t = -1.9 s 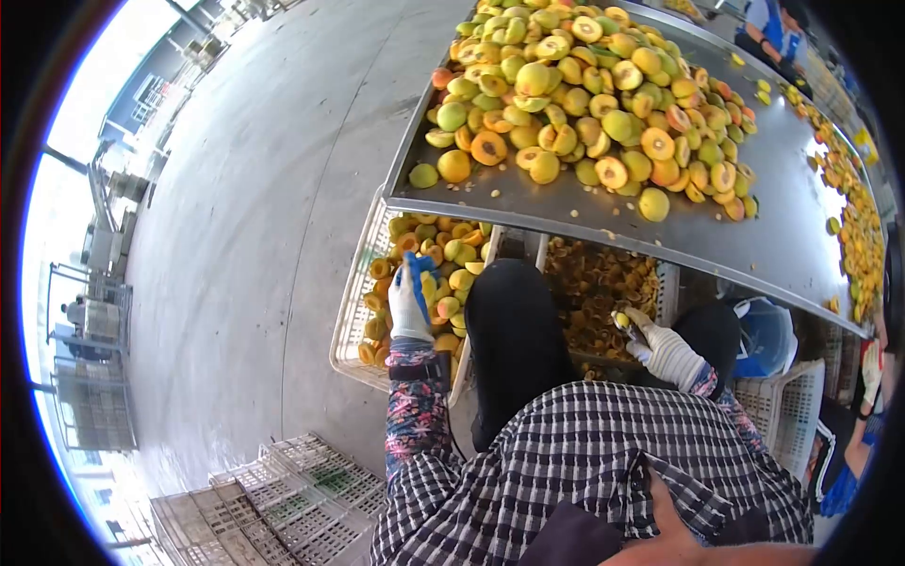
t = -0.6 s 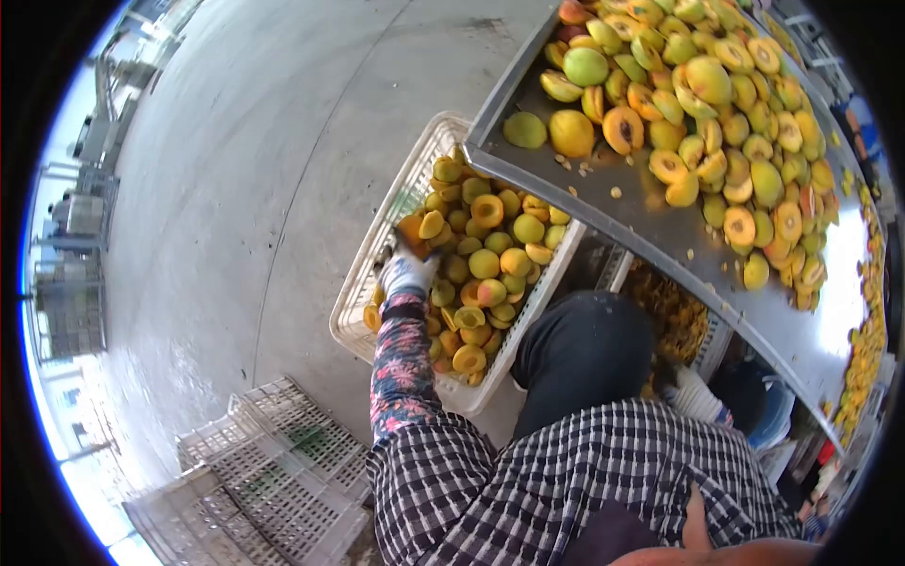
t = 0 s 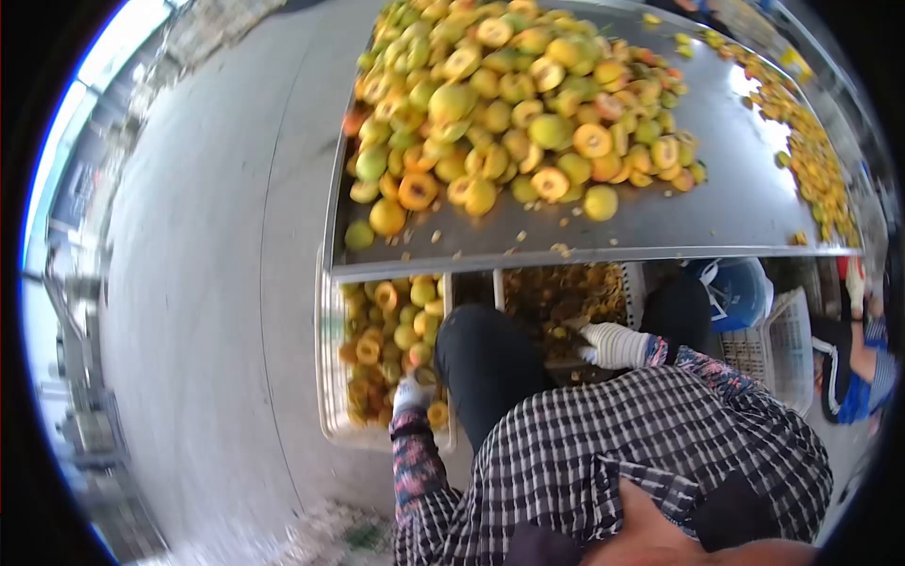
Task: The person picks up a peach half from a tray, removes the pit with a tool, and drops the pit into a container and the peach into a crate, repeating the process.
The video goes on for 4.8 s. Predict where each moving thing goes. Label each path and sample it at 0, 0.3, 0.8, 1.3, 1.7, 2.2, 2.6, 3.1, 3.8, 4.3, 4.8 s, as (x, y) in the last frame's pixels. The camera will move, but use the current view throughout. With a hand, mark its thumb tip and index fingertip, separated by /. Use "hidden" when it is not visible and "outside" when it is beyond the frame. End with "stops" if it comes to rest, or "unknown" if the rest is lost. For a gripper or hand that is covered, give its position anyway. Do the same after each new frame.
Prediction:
metal pitting tool: (574, 327) (614, 305) (631, 313) (657, 269) (617, 267) (608, 273) (622, 288) (633, 298) (642, 302) (622, 311) (638, 288)
orange-fleshed peach half: (550, 183) (550, 183) (571, 204) (600, 235) (612, 255) (629, 268) (620, 273) (622, 282) (580, 272) hidden hidden
red-blushed peach half: (479, 197) (479, 197) (479, 197) (479, 197) (479, 197) (479, 197) (479, 197) (479, 197) (479, 197) (479, 197) (547, 219)
left hand: (434, 379)/(416, 364) (420, 301)/(405, 305) (570, 189)/(547, 170) (585, 209)/(597, 201) (586, 222)/(610, 225) (606, 251)/(615, 225) (587, 220)/(624, 246) (590, 229)/(626, 256) (553, 226)/(582, 243) (500, 200)/(470, 169) (538, 211)/(542, 188)
right hand: (581, 350)/(571, 324) (621, 323)/(608, 298) (633, 333)/(631, 303) (655, 294)/(660, 260) (625, 291)/(633, 273) (612, 277)/(593, 277) (630, 295)/(610, 288) (638, 305)/(625, 323) (649, 321)/(637, 328) (627, 332)/(629, 323) (638, 308)/(633, 294)

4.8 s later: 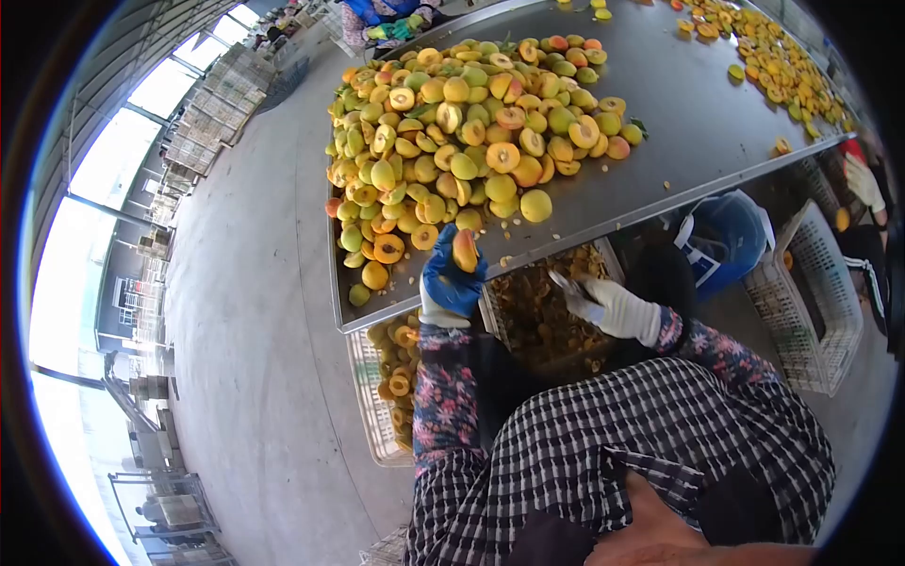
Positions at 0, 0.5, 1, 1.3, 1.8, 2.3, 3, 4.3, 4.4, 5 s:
metal pitting tool: (568, 286) (539, 277) (545, 294) (549, 291) (549, 303) (554, 298) (577, 323) (540, 283) (540, 286) (552, 303)
red-blushed peach half: (465, 250) (516, 282) (527, 287) (531, 284) (536, 288) (543, 286) hidden hidden hidden hidden
yellow peach half: (424, 236) (424, 236) (424, 236) (424, 236) (424, 236) (424, 236) (424, 236) (526, 270) (526, 274) (535, 295)
left hand: (448, 248)/(450, 226) (482, 261)/(514, 256) (490, 266)/(528, 263) (483, 270)/(520, 256) (502, 260)/(534, 266) (520, 256)/(544, 264) (414, 310)/(397, 305) (492, 258)/(520, 247) (490, 258)/(519, 249) (500, 254)/(537, 267)
right hand: (569, 306)/(569, 293) (549, 302)/(553, 283) (553, 306)/(557, 303) (560, 306)/(561, 294) (552, 320)/(543, 313) (563, 297)/(564, 321) (583, 341)/(587, 328) (557, 298)/(559, 276) (560, 301)/(560, 281) (551, 305)/(536, 313)

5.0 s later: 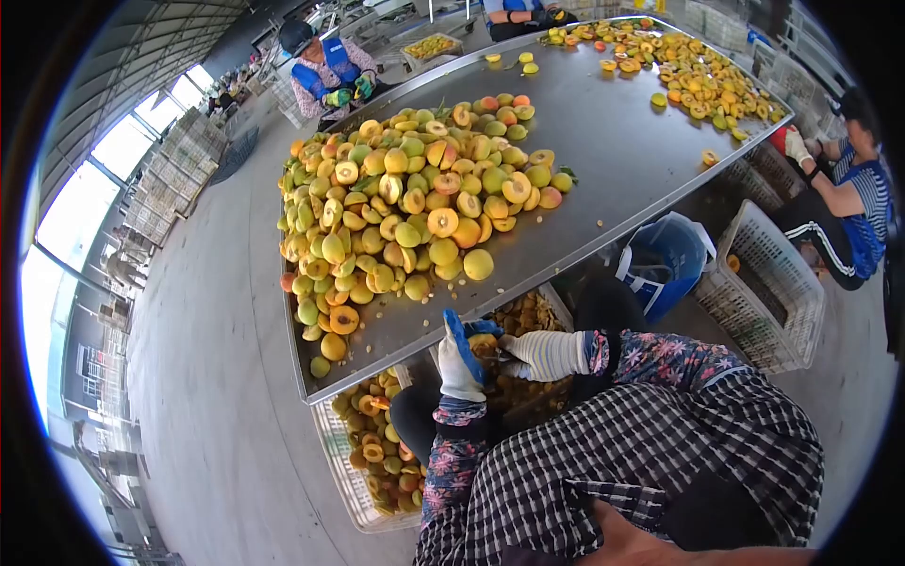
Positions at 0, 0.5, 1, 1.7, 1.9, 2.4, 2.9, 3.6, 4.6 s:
metal pitting tool: (502, 355) (493, 349) (501, 353) (533, 352) (535, 358) (537, 353) (500, 315) (495, 328) (500, 344)
large yellow peach half: (478, 265) (478, 265) (478, 265) (478, 265) (478, 265) (481, 257) (483, 313) (478, 322) (480, 333)
left hand: (446, 316)/(482, 324) (442, 316)/(480, 318) (452, 308)/(491, 320) (456, 351)/(451, 358) (394, 377)/(379, 369) (494, 263)/(476, 245) (473, 306)/(481, 289) (448, 321)/(467, 298) (444, 323)/(474, 309)
right hand: (500, 357)/(488, 366) (497, 361)/(508, 375) (501, 359)/(512, 377) (541, 366)/(547, 373) (545, 375)/(550, 376) (546, 368)/(544, 364) (513, 338)/(515, 319) (506, 349)/(502, 334) (503, 362)/(494, 354)

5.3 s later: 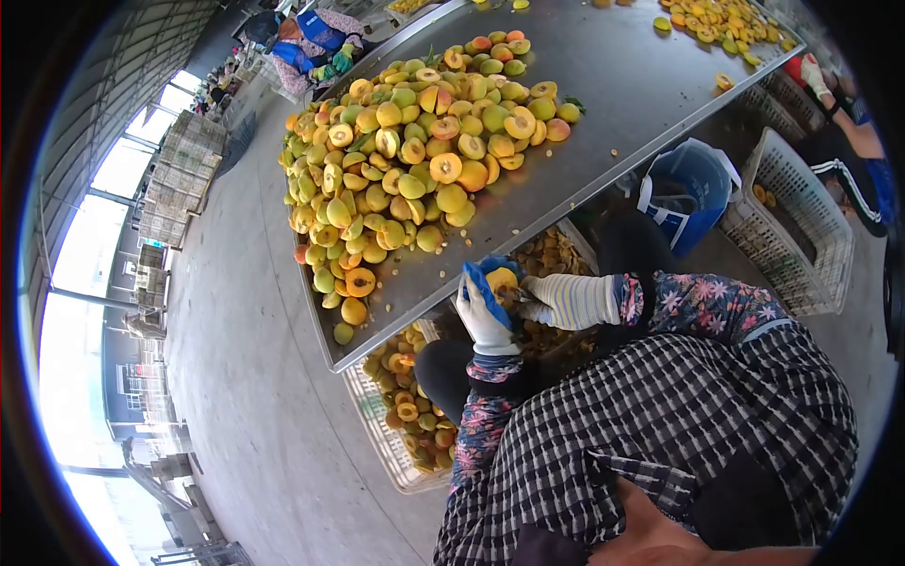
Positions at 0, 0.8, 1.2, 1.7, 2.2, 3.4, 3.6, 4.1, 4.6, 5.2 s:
metal pitting tool: (516, 294) (519, 295) (520, 290) (548, 320) (550, 314) (549, 315) (550, 310) (491, 264) (495, 274) (504, 280)
greenish-yellow peach half: hidden hidden hidden hidden hidden hidden (406, 203) (461, 264) (475, 267) (482, 274)
left hand: (462, 270)/(493, 262) (481, 252)/(510, 259) (459, 269)/(472, 260) (385, 291)/(371, 282) (453, 157)/(425, 145) (428, 198)/(398, 192) (409, 201)/(401, 197) (417, 255)/(452, 232) (422, 258)/(470, 236) (437, 258)/(475, 240)
right hand: (522, 294)/(511, 305) (520, 305)/(523, 321) (531, 311)/(528, 306) (568, 329)/(547, 312) (565, 331)/(546, 306) (564, 332)/(547, 310) (561, 323)/(552, 306) (510, 286)/(502, 262) (514, 289)/(504, 267) (518, 289)/(515, 285)

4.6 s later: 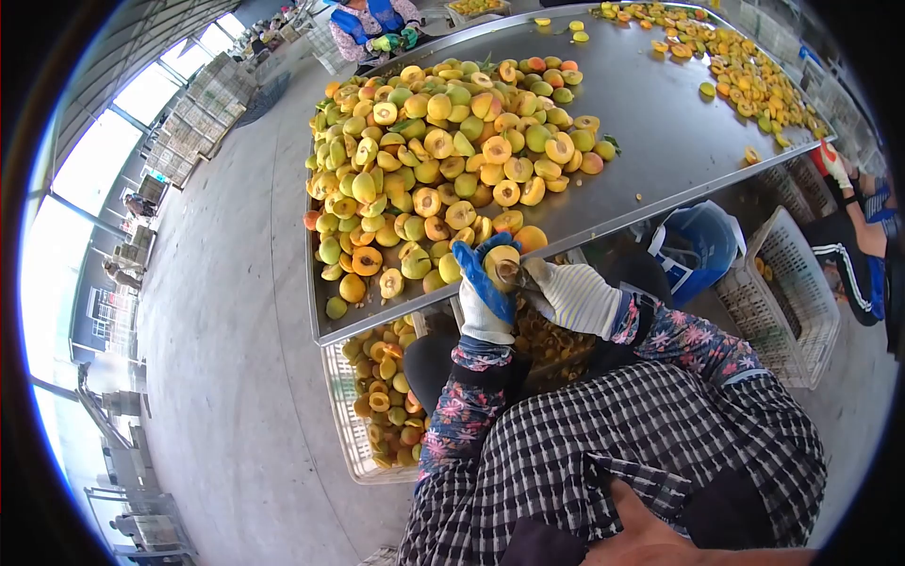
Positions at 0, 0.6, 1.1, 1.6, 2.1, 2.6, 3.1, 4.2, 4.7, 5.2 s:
metal pitting tool: (519, 277) (526, 285) (523, 287) (516, 301) (516, 302) (521, 311) (529, 307) (555, 319) (516, 272) (521, 285)
greenish-yellow peach half: (502, 266) (507, 275) (506, 276) (506, 289) (508, 286) (512, 292) (520, 294) hidden hidden hidden
left hand: (455, 246)/(502, 237) (470, 249)/(506, 241) (457, 253)/(506, 247) (470, 254)/(510, 265) (470, 251)/(511, 263) (483, 254)/(513, 269) (499, 252)/(528, 271) (444, 244)/(443, 234) (472, 262)/(489, 250) (513, 277)/(494, 253)
right hand: (532, 296)/(529, 272) (538, 296)/(533, 292) (528, 302)/(516, 297) (520, 314)/(509, 312) (523, 300)/(509, 311) (524, 317)/(508, 321) (537, 311)/(541, 333) (567, 337)/(556, 310) (528, 296)/(528, 265) (530, 307)/(539, 290)

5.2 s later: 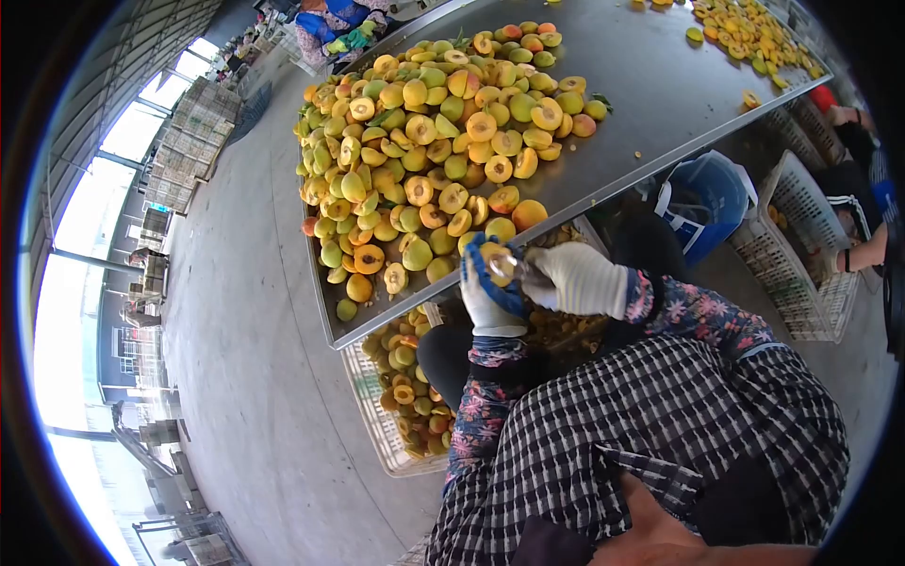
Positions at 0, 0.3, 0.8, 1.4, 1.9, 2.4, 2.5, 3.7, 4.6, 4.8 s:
metal pitting tool: (518, 267) (519, 260) (526, 283) (526, 291) (529, 294) (531, 298) (531, 297) (551, 293) (551, 252) (547, 251)
dark yellow peach half: (496, 263) (502, 267) (513, 276) (514, 275) (519, 282) (524, 285) (524, 285) (470, 310) hidden hidden
green-skinned peach half: (465, 250) (465, 250) (465, 250) (465, 250) (465, 250) (465, 250) (465, 250) (465, 250) (456, 241) (436, 248)
left hand: (510, 259)/(487, 237) (462, 253)/(486, 240) (484, 256)/(505, 253) (483, 256)/(511, 254) (494, 256)/(517, 255) (501, 251)/(526, 264) (496, 251)/(524, 262) (448, 287)/(456, 280) (473, 235)/(445, 227) (428, 239)/(438, 221)
right hand: (529, 290)/(538, 270) (531, 285)/(538, 261) (540, 302)/(538, 284) (535, 311)/(521, 296) (538, 312)/(533, 301) (531, 314)/(531, 312) (531, 312)/(535, 319) (564, 309)/(566, 313) (558, 277)/(549, 255) (556, 275)/(547, 257)

